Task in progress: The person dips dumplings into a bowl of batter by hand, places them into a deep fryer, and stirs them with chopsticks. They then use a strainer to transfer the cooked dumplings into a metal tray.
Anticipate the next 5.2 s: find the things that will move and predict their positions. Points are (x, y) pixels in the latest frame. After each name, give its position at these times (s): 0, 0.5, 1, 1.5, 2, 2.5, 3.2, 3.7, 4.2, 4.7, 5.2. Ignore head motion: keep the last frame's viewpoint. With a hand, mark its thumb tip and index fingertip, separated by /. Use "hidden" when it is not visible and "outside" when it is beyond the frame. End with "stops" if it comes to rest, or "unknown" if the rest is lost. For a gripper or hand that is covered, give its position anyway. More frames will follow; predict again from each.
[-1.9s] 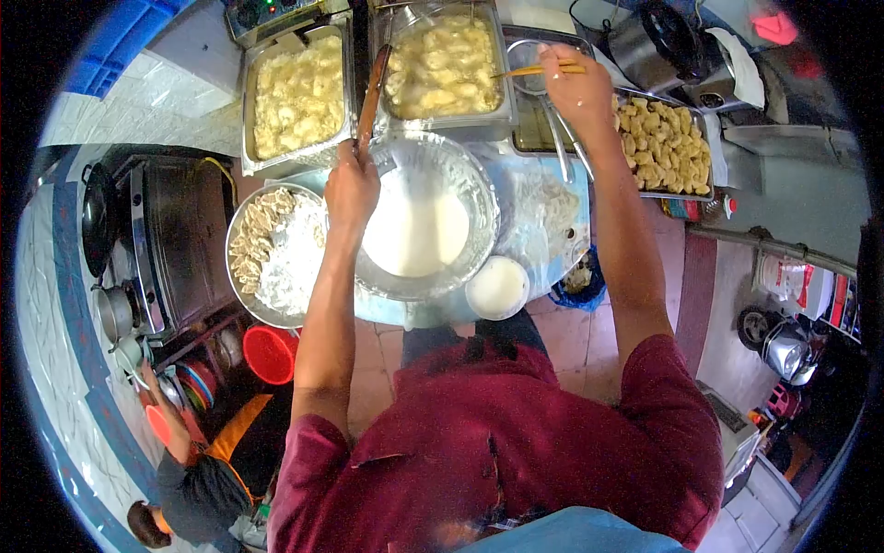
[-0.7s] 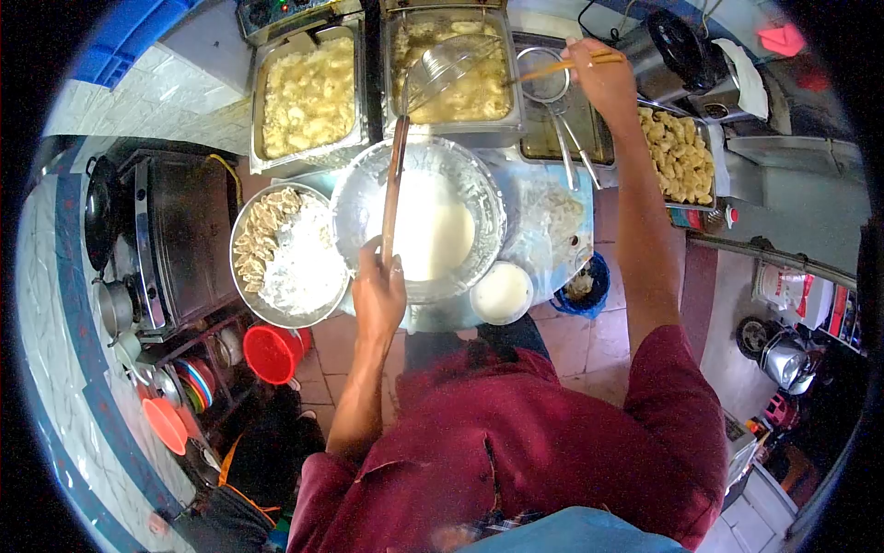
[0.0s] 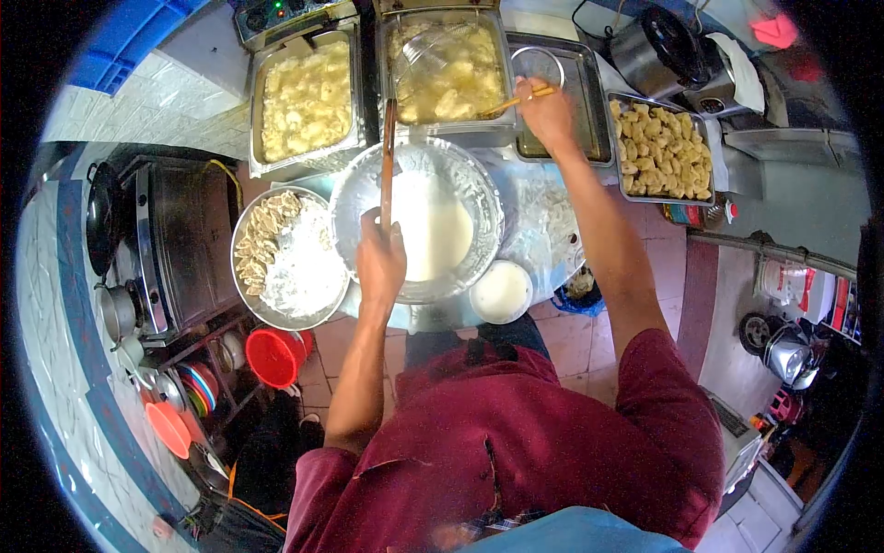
wire skimmer with wooden handle: (391, 116) (371, 104) (372, 106) (370, 103) (355, 101) (362, 104) (364, 114) (369, 119) (370, 123) (389, 138) (383, 145)
pair of long wooden chopsticks: (517, 100) (506, 82) (536, 106) (491, 113) (509, 86) (517, 99) (503, 117) (493, 116) (510, 116) (504, 103) (579, 152)
battered fried dumpling: hidden hidden hidden hidden hidden hidden hidden hidden (440, 92) (419, 87) (420, 92)
left hand: (396, 229)/(380, 213) (381, 211)/(364, 198) (383, 217)/(367, 204) (383, 216)/(366, 202) (375, 214)/(357, 203) (380, 217)/(362, 204) (384, 226)/(369, 215) (390, 228)/(377, 220) (395, 228)/(388, 225) (412, 242)/(409, 243) (404, 244)/(400, 242)
right hand: (519, 81)/(522, 91) (524, 71)/(514, 79) (550, 85)/(546, 95) (507, 99)/(497, 104) (548, 83)/(529, 89) (551, 91)/(535, 98) (547, 112)/(524, 117) (530, 108)/(514, 116) (564, 116)/(539, 119) (550, 100)/(527, 106) (590, 115)/(578, 113)

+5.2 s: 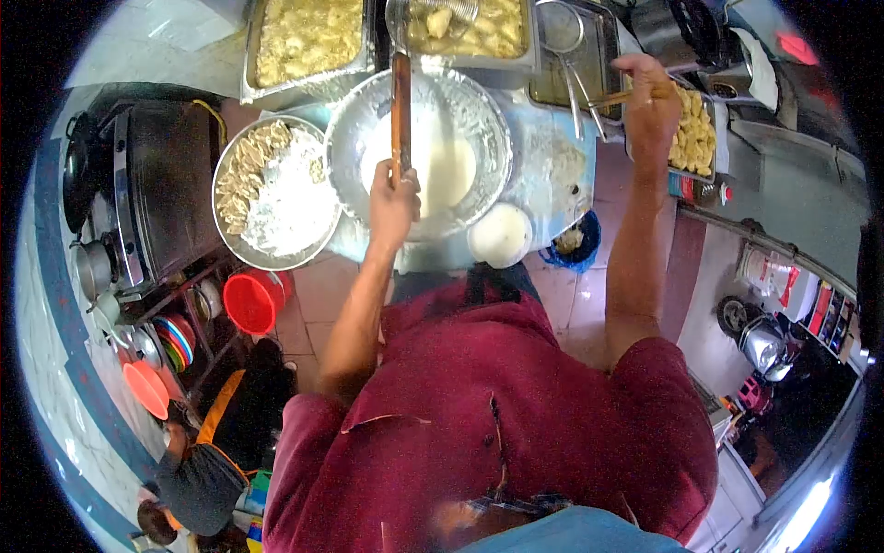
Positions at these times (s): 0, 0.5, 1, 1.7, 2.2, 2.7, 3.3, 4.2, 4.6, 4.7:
pair of long wooden chopsticks: (616, 98) (522, 212) (553, 190) (568, 48) (576, 35) (570, 25) (580, 37) (589, 76) (539, 180) (535, 189)
batter-coated spoon: hidden hidden hidden (477, 4) (473, 4) (466, 7) (473, 6) (492, 18) (461, 173) (455, 184)
battered fried dumpling: (439, 22) (439, 23) (442, 23) (451, 26) (455, 30) (455, 32) (455, 30) (450, 25) hidden hidden
left hand: (413, 171)/(407, 169) (406, 174)/(401, 172) (408, 176)/(402, 170) (405, 173)/(401, 167) (407, 172)/(404, 165) (404, 171)/(400, 164) (403, 172)/(399, 164) (391, 169)/(380, 155) (369, 167)/(356, 143) (368, 169)/(355, 145)
right hand: (633, 65)/(618, 62) (450, 214)/(451, 212) (490, 203)/(493, 204) (516, 23)/(513, 16) (518, 20)/(505, 13) (511, 18)/(494, 10) (523, 21)/(506, 13) (539, 45)/(527, 30) (485, 176)/(480, 175) (482, 187)/(480, 188)

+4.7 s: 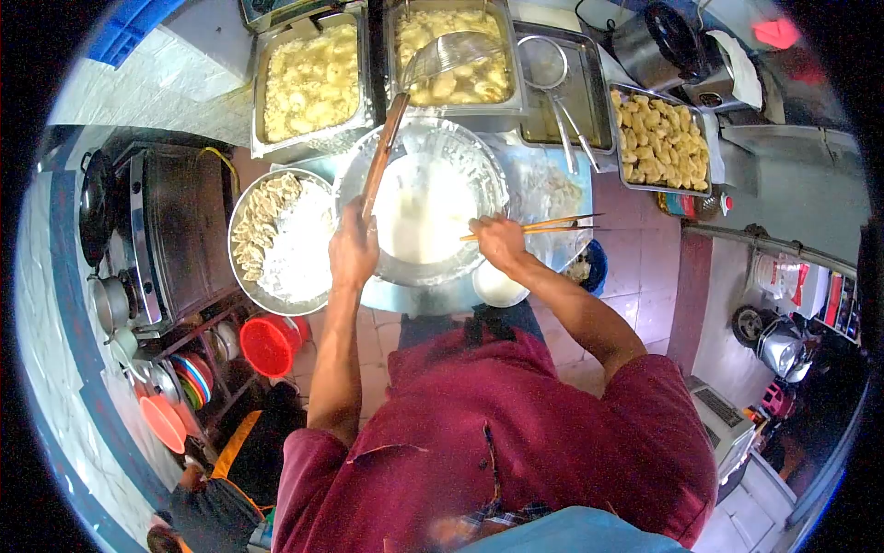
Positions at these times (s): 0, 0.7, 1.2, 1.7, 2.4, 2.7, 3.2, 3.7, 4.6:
wire skimmer with wooden handle: (398, 108) (371, 86) (375, 76) (396, 56) (390, 93) (386, 96) (417, 96) (387, 83) (396, 86)
pair of long wooden chopsticks: (532, 228) (551, 249) (609, 131) (532, 51) (519, 37) (546, 42) (531, 82) (525, 65) (546, 89)
batter-coated spoon: (456, 229) (470, 251) hidden hidden hidden hidden hidden hidden hidden
left hand: (372, 221)/(359, 199) (371, 203)/(356, 186) (373, 186)/(359, 171) (384, 144)/(371, 131) (392, 202)/(377, 188) (388, 216)/(373, 201) (412, 198)/(398, 184) (393, 195)/(378, 181) (398, 198)/(382, 184)
right hand: (482, 230)/(479, 232) (495, 244)/(496, 241) (627, 109)/(616, 120) (524, 32)/(529, 34) (535, 22)/(524, 30) (563, 25)/(554, 34) (529, 60)/(529, 72) (542, 53)/(530, 63) (562, 73)/(550, 79)

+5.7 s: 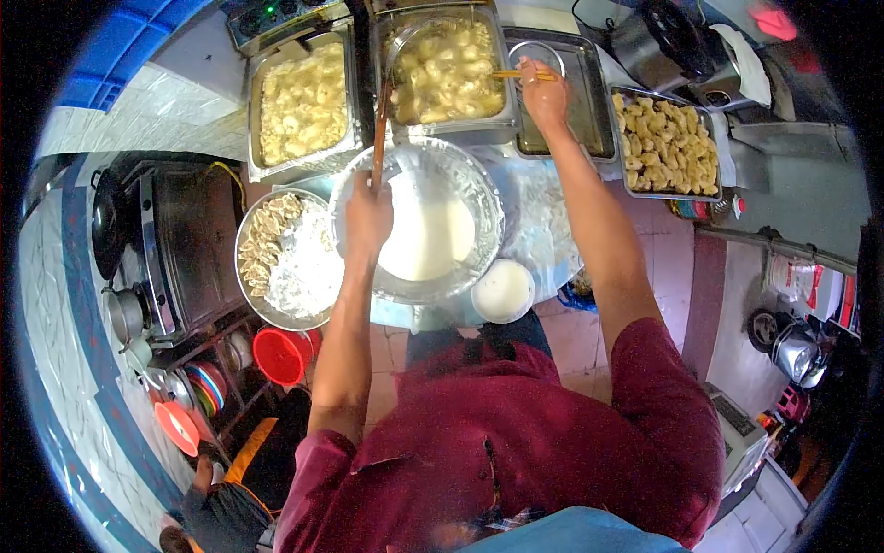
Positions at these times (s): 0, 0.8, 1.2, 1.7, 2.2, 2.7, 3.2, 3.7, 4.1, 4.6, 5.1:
wire skimmer with wooden handle: (384, 94) (366, 120) (383, 121) (360, 105) (387, 116) (370, 101) (383, 100) (369, 115) (361, 106) (380, 73) (384, 92)
pair of long wooden chopsticks: (519, 73) (550, 67) (524, 93) (511, 88) (480, 110) (541, 100) (523, 93) (522, 76) (519, 49) (509, 42) (549, 73)
left hand: (384, 184)/(372, 178) (378, 245)/(358, 225) (392, 237)/(379, 222) (378, 223)/(360, 209) (393, 228)/(381, 215) (378, 211)/(361, 195) (382, 190)/(368, 178) (379, 230)/(363, 215) (374, 221)/(358, 207) (374, 169)/(362, 156) (373, 201)/(360, 185)
right hand: (524, 57)/(521, 67) (551, 46)/(548, 50) (522, 71)/(529, 82) (526, 74)/(517, 82) (493, 98)/(488, 103) (555, 80)/(549, 87) (521, 75)/(528, 80) (535, 66)/(528, 71) (539, 42)/(530, 48) (517, 31)/(510, 39) (557, 55)/(550, 62)

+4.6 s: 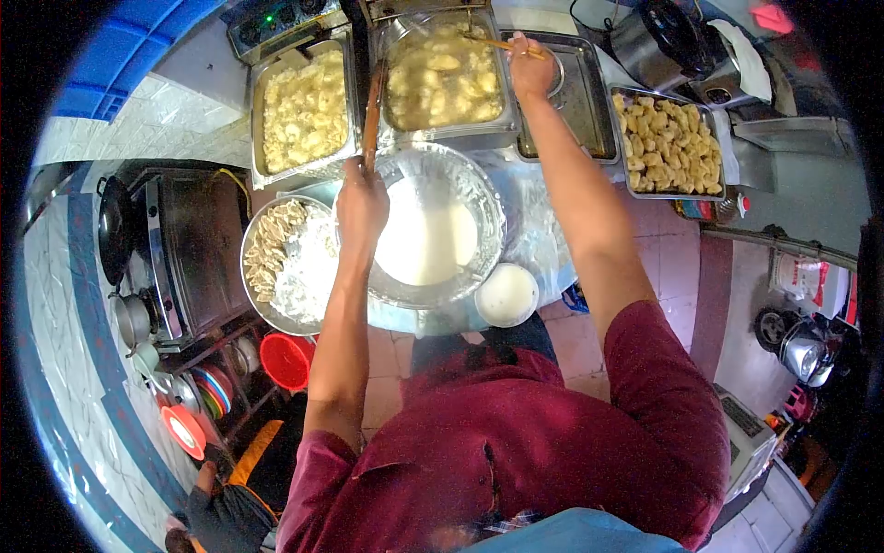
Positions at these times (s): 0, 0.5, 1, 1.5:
wire skimmer with wooden handle: (377, 80) (381, 99) (386, 130) (398, 118)
pair of long wooden chopsticks: (506, 46) (544, 75) (524, 90) (513, 98)
left hand: (374, 176)/(362, 162) (373, 207)/(361, 192) (385, 256)/(370, 236) (398, 222)/(382, 207)
right hand: (513, 34)/(507, 43) (551, 57)/(545, 65) (521, 65)/(531, 73) (509, 81)/(515, 87)

